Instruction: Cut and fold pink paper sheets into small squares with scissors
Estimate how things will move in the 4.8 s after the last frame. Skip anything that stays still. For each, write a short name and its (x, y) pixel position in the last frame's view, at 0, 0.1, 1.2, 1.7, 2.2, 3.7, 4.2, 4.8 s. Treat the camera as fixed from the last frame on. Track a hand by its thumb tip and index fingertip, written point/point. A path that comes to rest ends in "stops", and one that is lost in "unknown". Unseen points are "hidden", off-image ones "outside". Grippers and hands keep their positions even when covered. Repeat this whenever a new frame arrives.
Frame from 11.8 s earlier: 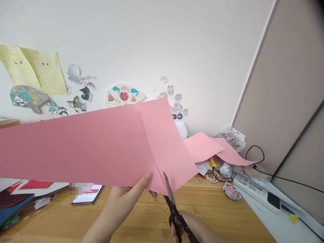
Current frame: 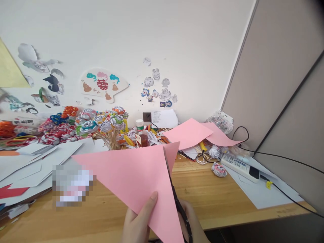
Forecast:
pink paper sheet: (142, 182) (144, 182) (149, 183) (150, 184) (141, 181) (163, 197) (162, 196) (161, 195)
black scissors: (176, 198) (177, 195) hidden (178, 191) (185, 180) (202, 179) (205, 178) (205, 178)
left hand: (155, 190)/(149, 184) (157, 191)/(152, 186) (161, 192)/(158, 189) (162, 192)/(158, 188) (149, 183)/(146, 176) (152, 227)/(157, 206) unknown
right hand: (172, 239)/(168, 205) (173, 225)/(167, 208) unknown

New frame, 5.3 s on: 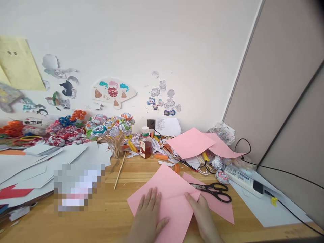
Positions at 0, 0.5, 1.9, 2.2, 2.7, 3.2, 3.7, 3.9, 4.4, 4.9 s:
pink paper sheet: (165, 201) (159, 208) (160, 216) stops
left hand: (165, 216)/(163, 192) (167, 211)/(172, 198) (145, 212)/(145, 195) (142, 213)/(144, 195) (142, 213)/(144, 197) (142, 213)/(144, 195) (142, 212)/(145, 192) (142, 212)/(144, 192) (143, 212)/(146, 193) (144, 211)/(147, 194)
right hand: (185, 191)/(183, 188) (172, 225)/(165, 203) (149, 214)/(145, 194) (149, 215)/(145, 195) (149, 216)/(144, 196) (148, 216)/(144, 195) (149, 216)/(144, 195) (149, 215)/(145, 194) (148, 215)/(145, 194) (155, 193)/(154, 177)

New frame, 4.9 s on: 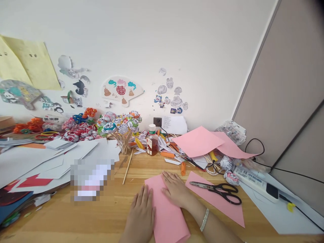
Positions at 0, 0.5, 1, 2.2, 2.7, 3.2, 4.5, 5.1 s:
pink paper sheet: (167, 212) (166, 211) (167, 212) (166, 210) (166, 208) (163, 204) (162, 200) (161, 200)
left hand: (151, 206)/(154, 191) (160, 197)/(161, 182) (161, 199)/(160, 183) (159, 198)/(159, 183) (159, 198)/(158, 182) (151, 188)/(151, 179) (154, 188)/(152, 173) (161, 197)/(165, 184)
right hand: (162, 190)/(161, 174) (163, 192)/(162, 176) (183, 241)/(176, 210) (168, 206)/(165, 186) (168, 194)/(165, 179) (176, 227)/(175, 228) (171, 231)/(164, 216) (171, 211)/(166, 192)

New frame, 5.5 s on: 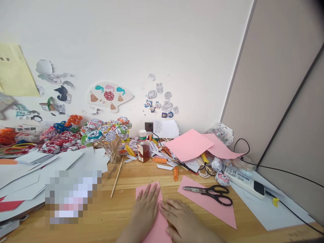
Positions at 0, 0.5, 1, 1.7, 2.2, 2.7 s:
pink paper sheet: (154, 215) (153, 217) (153, 222) (153, 224) (153, 219) (153, 222)
right hand: (167, 234)/(158, 207) (164, 207)/(158, 193) (166, 220)/(159, 201) outside (163, 201)/(157, 189) (172, 242)/(162, 222)

